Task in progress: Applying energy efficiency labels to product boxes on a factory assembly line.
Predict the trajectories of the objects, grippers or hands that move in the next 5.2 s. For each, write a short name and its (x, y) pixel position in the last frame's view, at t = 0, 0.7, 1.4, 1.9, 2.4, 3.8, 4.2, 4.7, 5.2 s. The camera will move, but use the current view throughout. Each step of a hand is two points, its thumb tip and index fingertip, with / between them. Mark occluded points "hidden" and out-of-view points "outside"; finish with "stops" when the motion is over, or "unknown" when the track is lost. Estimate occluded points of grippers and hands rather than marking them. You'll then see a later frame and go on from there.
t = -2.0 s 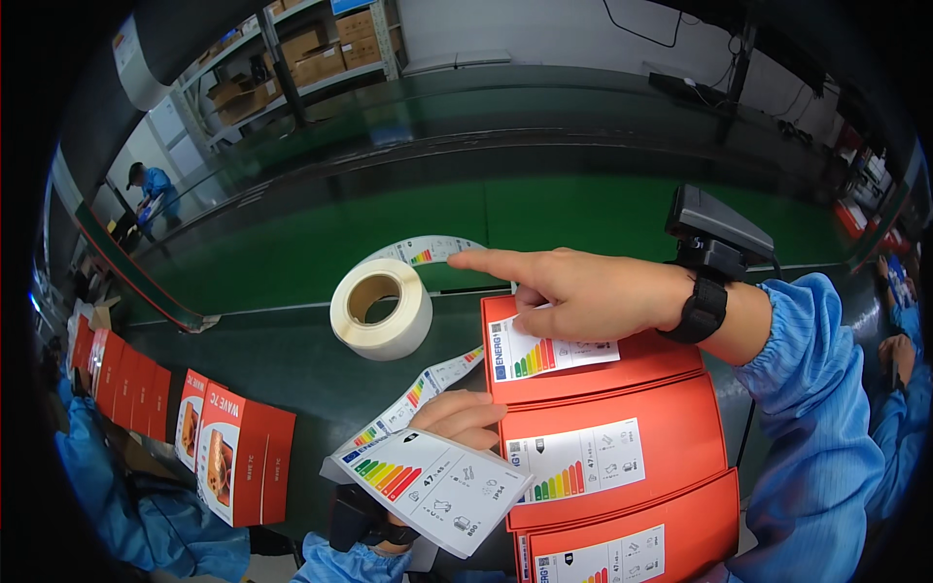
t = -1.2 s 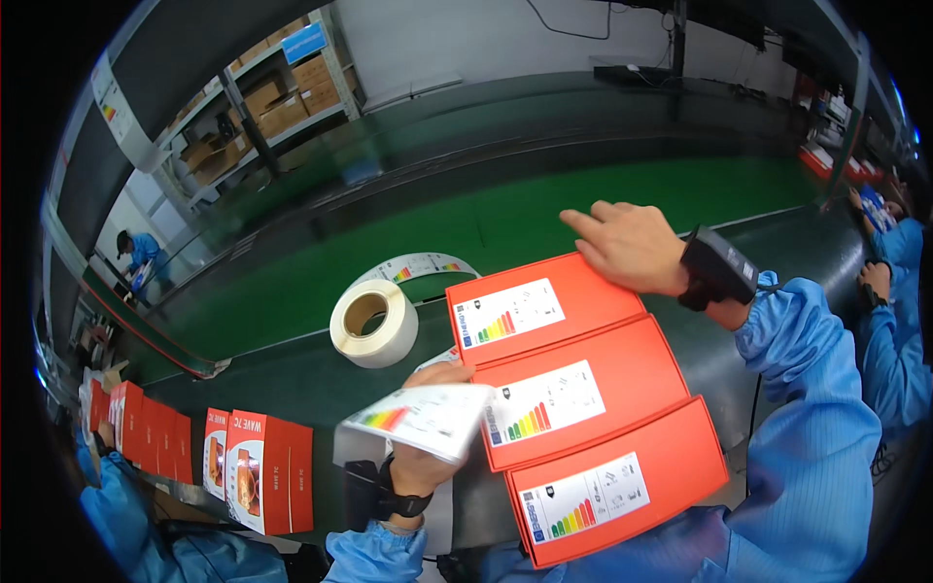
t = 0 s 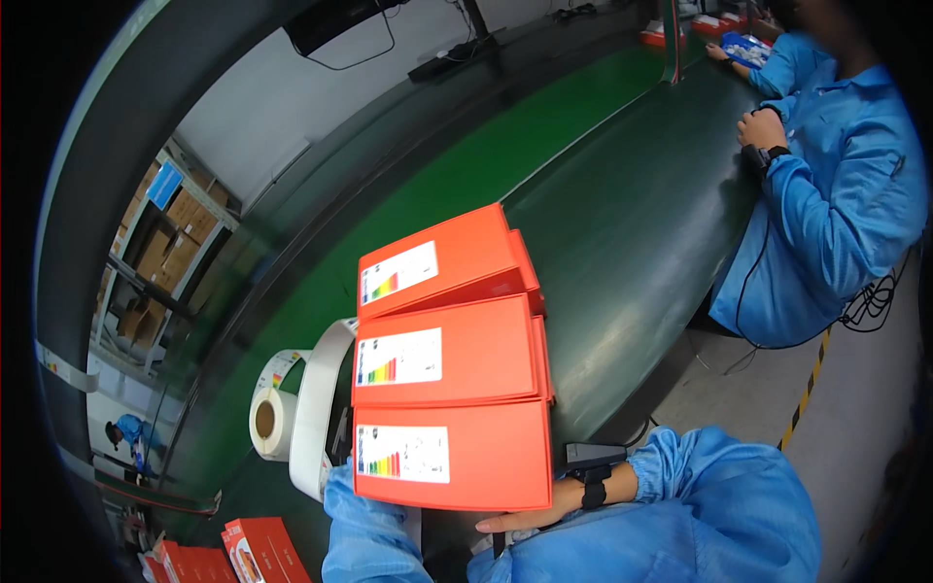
set of three red phone boxes: (449, 357) (563, 187) stops
strip of energy labels: (315, 415) (224, 417) outside hidden outside outside outside outside outside
single red WAVE 7C box: (262, 551) (262, 551) (262, 551) (262, 551) (262, 551) (278, 557) (224, 454) (234, 478) (234, 478)
energy label sticker: (398, 273) (544, 120) hidden hidden hidden hidden hidden hidden hidden
left hand: (382, 360)/(398, 352) (257, 418)/(249, 393) outside unknown
right hand: (486, 527)/(468, 512) (512, 334)/(510, 298) (351, 571)/(284, 547) outside (247, 547)/(220, 511) (231, 537)/(232, 528) (209, 432)/(210, 429) (207, 466)/(212, 444) (272, 549)/(296, 546)

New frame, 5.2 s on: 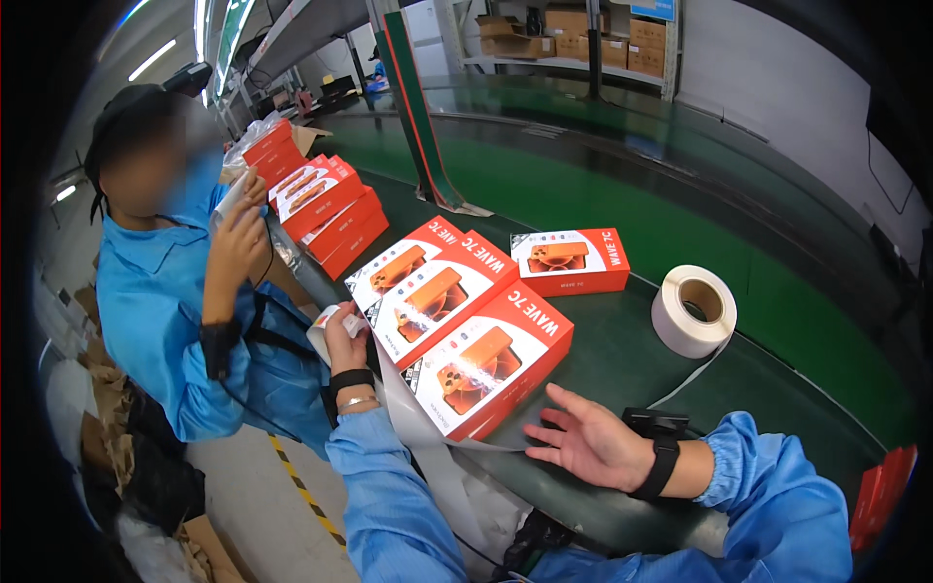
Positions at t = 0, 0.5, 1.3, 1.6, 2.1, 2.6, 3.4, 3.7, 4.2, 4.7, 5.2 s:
strip of energy labels: (332, 328) (335, 332) (376, 257) (384, 254) (356, 318) (336, 302) outside outside (581, 567) (720, 420) (717, 425)
set of three red phone boxes: (449, 303) (449, 303) (450, 310) (458, 317) (453, 319) (557, 336) (761, 495) (760, 493) (761, 490) (762, 492) (771, 495)
left hand: (345, 305)/(345, 299) (372, 318)/(360, 311) (433, 279)/(402, 266) (443, 286)/(411, 265) (366, 278)/(375, 277) (382, 315)/(375, 271) (673, 571)/(701, 572) outside/(697, 571) (660, 539)/(661, 532) (740, 442)/(738, 415) (734, 453)/(729, 424)
right hand: (552, 389)/(540, 395) (535, 290)/(552, 255) (509, 388)/(528, 358) (499, 381)/(524, 359) (500, 372)/(520, 357) (706, 440)/(700, 335) (805, 427)/(796, 399) (798, 421)/(795, 394) (845, 411)/(840, 396) (791, 515)/(809, 477) (816, 498)/(836, 466)

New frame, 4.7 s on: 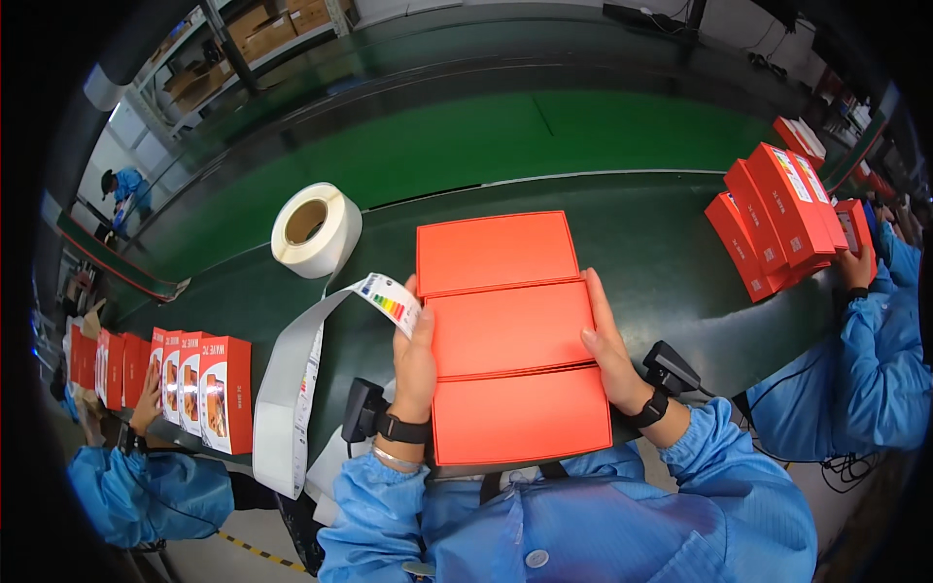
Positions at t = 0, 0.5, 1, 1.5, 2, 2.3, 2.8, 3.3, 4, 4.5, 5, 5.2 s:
strip of energy labels: (386, 302) (356, 318) (349, 473) (290, 417) (247, 279) (356, 362) (392, 425) (397, 427) (399, 428) (399, 428) (396, 417) (398, 388)
energy label sticker: (389, 302) (352, 323) (334, 480) (322, 465) (487, 257) (474, 247) (440, 255) (436, 255) (435, 258) (436, 260) (425, 271) (450, 265)
energy label sticker: hidden hidden hidden hidden (247, 279) (364, 362) (393, 428) (398, 430) (400, 431) (400, 431) (399, 418) (397, 388)
left hand: (427, 306)/(421, 278) (393, 331)/(390, 301) (391, 490)/(379, 431) (308, 416)/(336, 379) (302, 313)/(304, 290) (406, 348)/(418, 338) (442, 359)/(430, 349) (444, 356)/(430, 347) (443, 357)/(428, 346) (440, 358)/(428, 345) (444, 363)/(426, 345) (443, 367)/(432, 333)
right hand: (579, 333)/(591, 271) (594, 297)/(594, 244) (371, 460)/(332, 433) (406, 470)/(379, 466) (506, 219)/(496, 204) (476, 229)/(435, 199) (438, 257)/(385, 221) (434, 256)/(380, 220) (430, 253)/(381, 224) (430, 256)/(377, 233) (443, 266)/(425, 231) (492, 219)/(475, 188)

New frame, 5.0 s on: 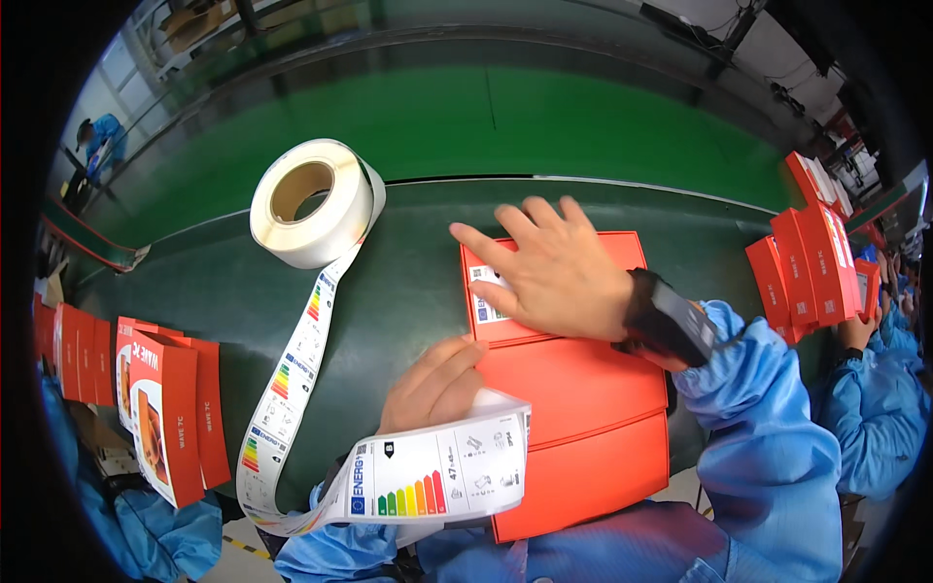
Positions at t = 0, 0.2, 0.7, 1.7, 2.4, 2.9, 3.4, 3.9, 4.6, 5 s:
strip of energy labels: (434, 471) (434, 433) (385, 488) (85, 340) (409, 453) (420, 455) (422, 456) (429, 436) outside (375, 531)
energy label sticker: (493, 294) (530, 289) stops
energy label sticker: (437, 471) (434, 434) (398, 492) (603, 400) (544, 405) (541, 402) (508, 411) (540, 389) stops
energy label sticker: hidden hidden hidden (78, 346) (410, 453) (421, 455) (423, 457) (432, 436) (413, 578) (418, 581)
left hand: (493, 404)/(474, 382) (491, 409)/(484, 368) (447, 504)/(453, 458) (116, 381)/(97, 294) (463, 477)/(477, 458) (464, 478)/(465, 435) (461, 471)/(489, 455) (484, 474)/(487, 449) outside/(413, 509) (354, 537)/(405, 477)
right hand: (495, 278)/(475, 228) (565, 227)/(549, 185) (423, 501)/(365, 457) (608, 359)/(560, 316) (527, 374)/(443, 331) (528, 371)/(445, 325) (519, 380)/(447, 354) (555, 335)/(530, 291) (438, 565)/(387, 546) outside

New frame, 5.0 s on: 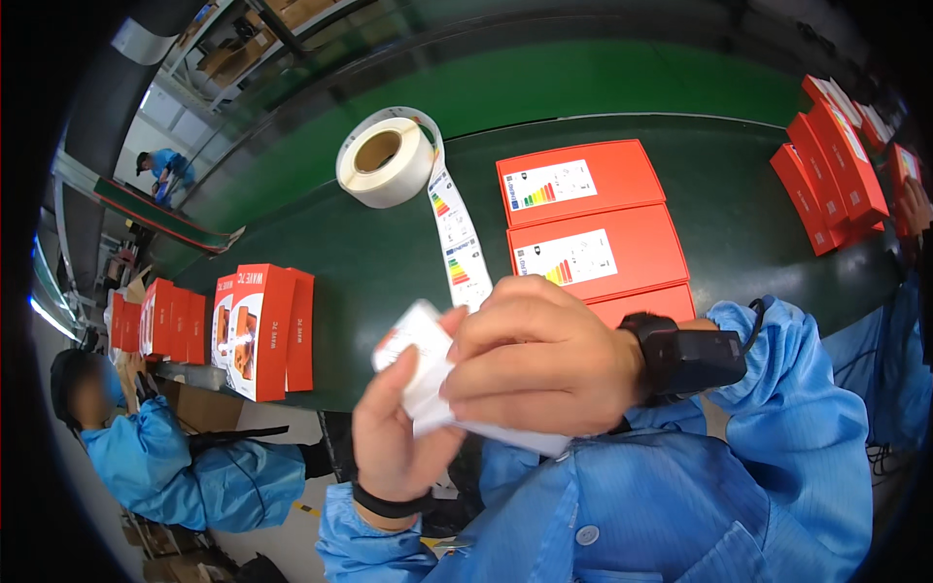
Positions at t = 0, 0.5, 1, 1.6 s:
strip of energy labels: (413, 354) (117, 359) (403, 358) (468, 386)
energy label sticker: (434, 386) (586, 364) (576, 362) (575, 357)
left hand: (393, 350)/(442, 312) (142, 374)/(150, 345) (450, 389)/(473, 378) (500, 411)/(517, 390)
right hand: (479, 405)/(462, 391) (587, 334)/(522, 314) (573, 335)/(495, 300) (573, 333)/(494, 299)

